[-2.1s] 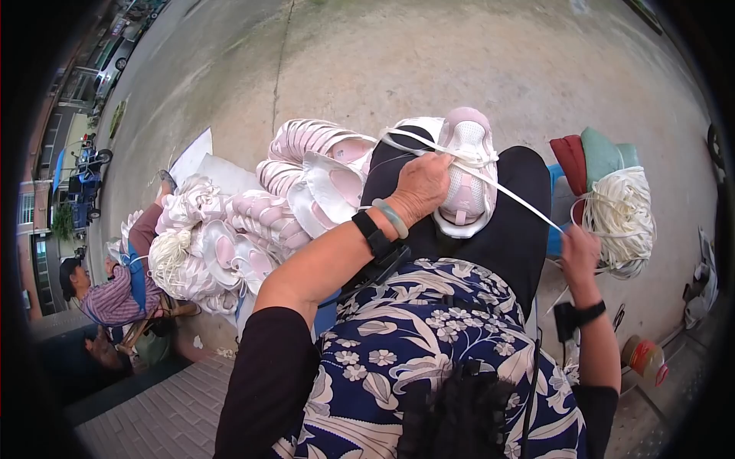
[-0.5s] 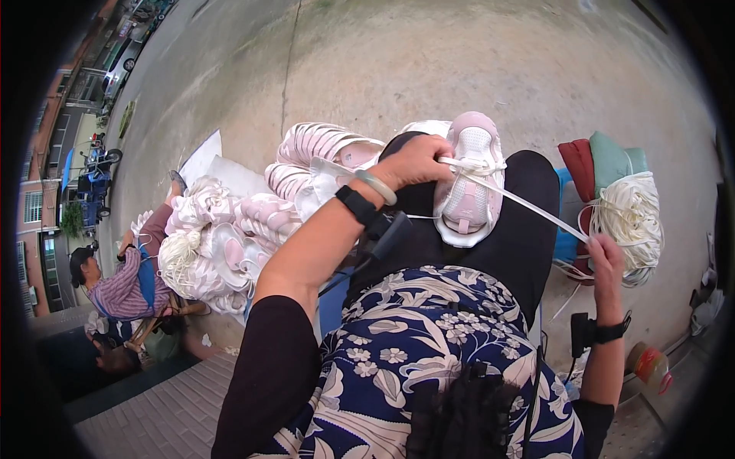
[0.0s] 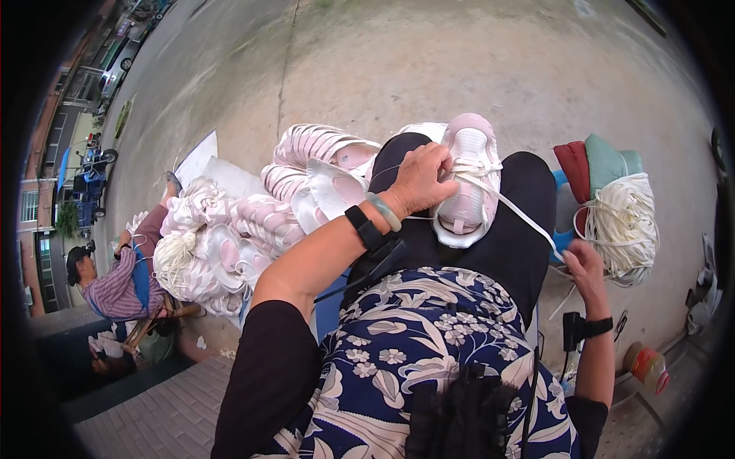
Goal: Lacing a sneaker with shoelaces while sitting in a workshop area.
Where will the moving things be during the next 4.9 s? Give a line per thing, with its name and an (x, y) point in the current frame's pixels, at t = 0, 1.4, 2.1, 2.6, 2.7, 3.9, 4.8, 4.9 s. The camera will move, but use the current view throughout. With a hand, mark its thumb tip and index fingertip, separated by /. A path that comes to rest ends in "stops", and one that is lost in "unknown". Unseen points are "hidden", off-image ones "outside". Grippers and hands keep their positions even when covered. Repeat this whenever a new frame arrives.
left hand: (450, 182)/(444, 169) (484, 177)/(478, 175) (251, 226)/(248, 222) (439, 192)/(436, 179) (451, 197)/(444, 182) (413, 218)/(407, 218) (386, 186)/(384, 185) (373, 185)/(377, 183)
right hand: (566, 254)/(570, 253) (492, 190)/(491, 182) (490, 199)/(502, 176) (491, 180)/(492, 171) (489, 178)/(486, 171) (480, 175)/(487, 176) (495, 196)/(497, 192) (505, 198)/(508, 191)

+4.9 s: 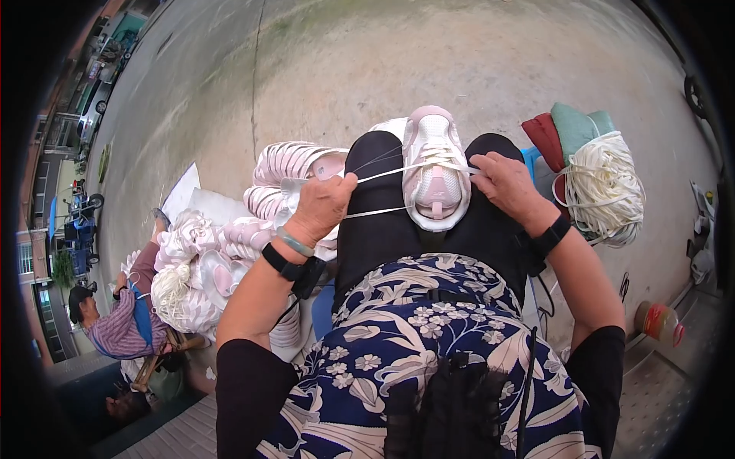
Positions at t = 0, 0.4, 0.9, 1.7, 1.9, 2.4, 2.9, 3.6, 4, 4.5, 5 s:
left hand: (347, 187)/(350, 185) (333, 194)/(334, 195) (221, 220)/(223, 218) (409, 176)/(406, 188) (411, 154)/(404, 160) (405, 160)/(406, 166) (409, 166)/(410, 171) (413, 161)/(412, 164) (420, 164)/(416, 163) (426, 186)/(419, 169) (416, 175)/(418, 163)
right hand: (476, 177)/(477, 170) (496, 181)/(497, 179) (622, 223)/(619, 211) (465, 174)/(461, 182) (463, 155)/(458, 158) (470, 159)/(472, 160) (464, 165)/(467, 167) (462, 167)/(466, 164) (463, 165)/(472, 160) (442, 175)/(446, 174) (423, 170)/(425, 172)

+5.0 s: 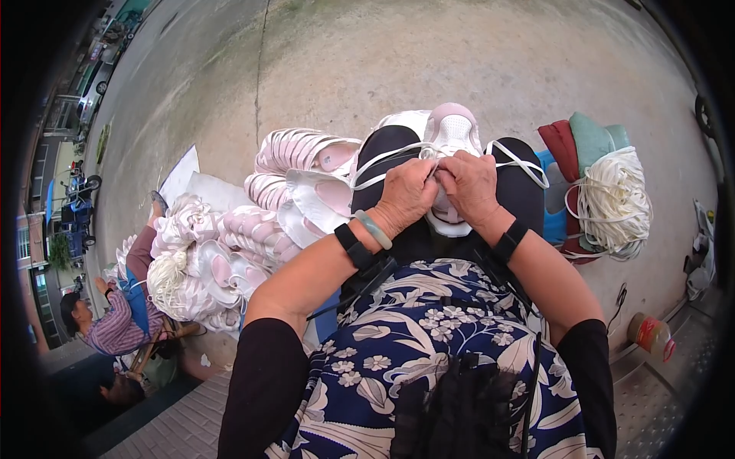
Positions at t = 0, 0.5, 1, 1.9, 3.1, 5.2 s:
white flat shoelace: (448, 151) (458, 161) stops
left hand: (434, 178)/(437, 165) (434, 181)/(439, 169) (419, 152)/(419, 129) (402, 150)/(403, 146) (426, 173)/(421, 165) (366, 144)/(367, 138)
right hand: (441, 173)/(443, 174) (553, 222)/(556, 225) (543, 232)/(546, 219) (514, 199)/(514, 197) (593, 237)/(594, 229) (488, 196)/(493, 192)

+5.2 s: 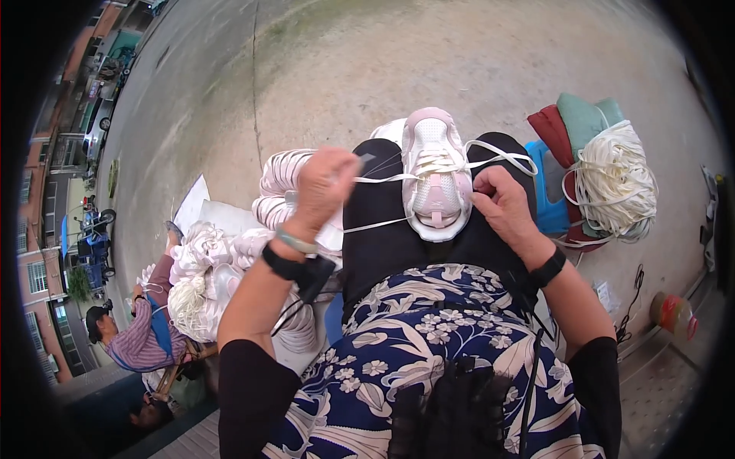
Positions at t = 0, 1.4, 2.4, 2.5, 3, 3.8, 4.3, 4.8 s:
white flat shoelace: (436, 166) (438, 164) (438, 162) (439, 162) (440, 166) (439, 167) (451, 166) (454, 166)
left hand: (345, 162)/(345, 156) (429, 190)/(427, 185) (432, 182)/(429, 176) (430, 185)/(424, 181) (423, 188)/(399, 188) (409, 186)/(409, 178) (444, 180)/(444, 174) (453, 184)/(448, 178)
right hand: (473, 196)/(478, 190) (459, 189)/(453, 173) (453, 178)/(453, 174) (470, 180)/(470, 177) (485, 185)/(490, 178) (577, 227)/(582, 228) (456, 198)/(464, 175) (464, 188)/(464, 173)

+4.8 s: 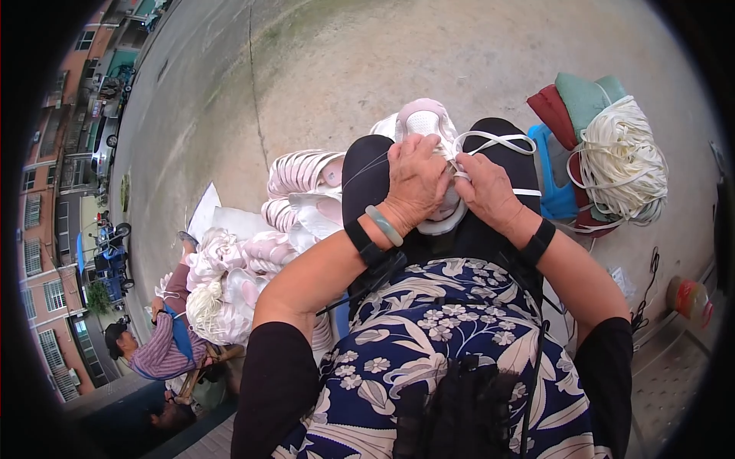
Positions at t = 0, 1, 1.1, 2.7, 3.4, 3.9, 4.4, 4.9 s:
white flat shoelace: (449, 157) (434, 164) (434, 164) (412, 173) (425, 164) (432, 159) stops
left hand: (449, 176)/(444, 169) (316, 219)/(311, 211) (328, 213)/(323, 202) (360, 195)/(359, 194) (419, 195)/(419, 182) (420, 197)/(424, 179) (422, 189)/(422, 175) (425, 185)/(423, 174)
right hand: (461, 178)/(460, 163) (457, 184)/(460, 173) (457, 184)/(460, 173) (420, 157)/(413, 170) unknown

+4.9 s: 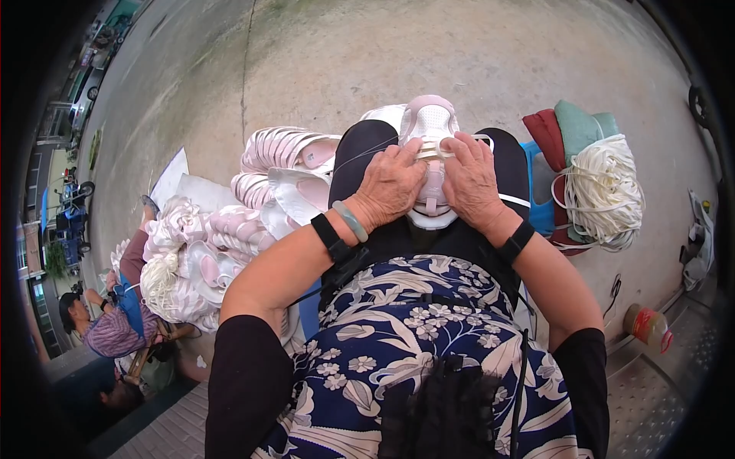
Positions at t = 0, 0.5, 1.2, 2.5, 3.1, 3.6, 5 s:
left hand: (421, 179)/(421, 167) (419, 174)/(422, 162) (425, 170)/(424, 160) (378, 174)/(380, 169) (304, 182)/(301, 183) (295, 190)/(294, 188) (364, 201)/(361, 213)
right hand: (449, 176)/(446, 163) (450, 175)/(451, 168) (441, 168)/(440, 160) (462, 189)/(470, 171) (472, 183)/(476, 177) (496, 184)/(499, 190) (505, 213)/(503, 219)

